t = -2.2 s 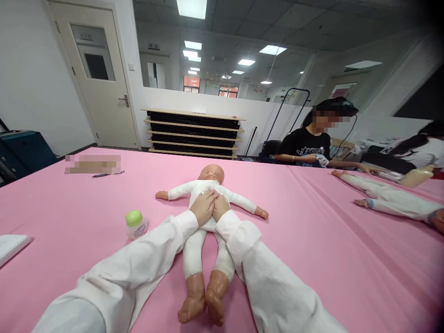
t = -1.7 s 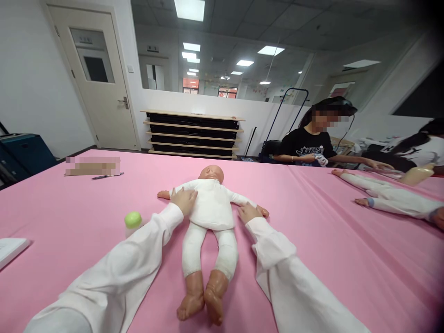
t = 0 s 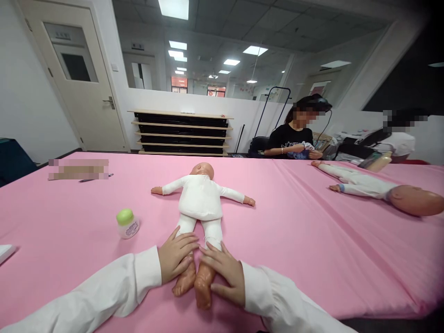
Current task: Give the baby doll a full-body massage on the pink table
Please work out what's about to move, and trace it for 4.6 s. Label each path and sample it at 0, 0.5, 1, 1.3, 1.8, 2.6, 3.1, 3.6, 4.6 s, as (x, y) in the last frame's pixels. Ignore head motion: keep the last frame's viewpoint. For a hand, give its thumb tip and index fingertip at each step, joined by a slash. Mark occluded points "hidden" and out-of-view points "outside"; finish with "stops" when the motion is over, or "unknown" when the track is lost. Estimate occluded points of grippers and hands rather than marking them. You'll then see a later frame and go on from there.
left hand: (190, 258)/(201, 248) (191, 253)/(199, 249) (194, 256)/(201, 250) (201, 191)/(204, 188) (201, 193)/(201, 197) (202, 206)/(202, 201) (202, 195)/(202, 196) (205, 186)/(203, 186) (203, 192)/(202, 190)
right hand: (208, 278)/(198, 255) (209, 243)/(203, 249) (208, 245)/(205, 249) (217, 183)/(215, 178) (209, 196)/(207, 196) (207, 205)/(206, 198) (206, 199)/(205, 194) (205, 189)/(205, 186) unknown

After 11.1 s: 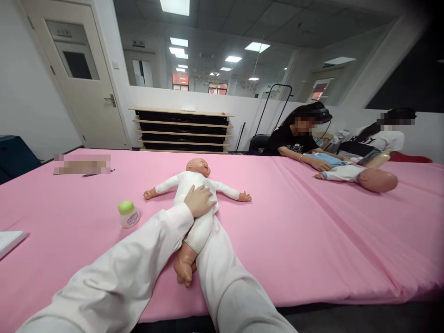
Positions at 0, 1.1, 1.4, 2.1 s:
baby doll with white cloth body: (198, 199) (194, 209) (193, 210) (192, 203)
left hand: (216, 202)/(214, 197) (212, 217)/(210, 206) (202, 220)/(203, 209) (154, 295)/(168, 282)

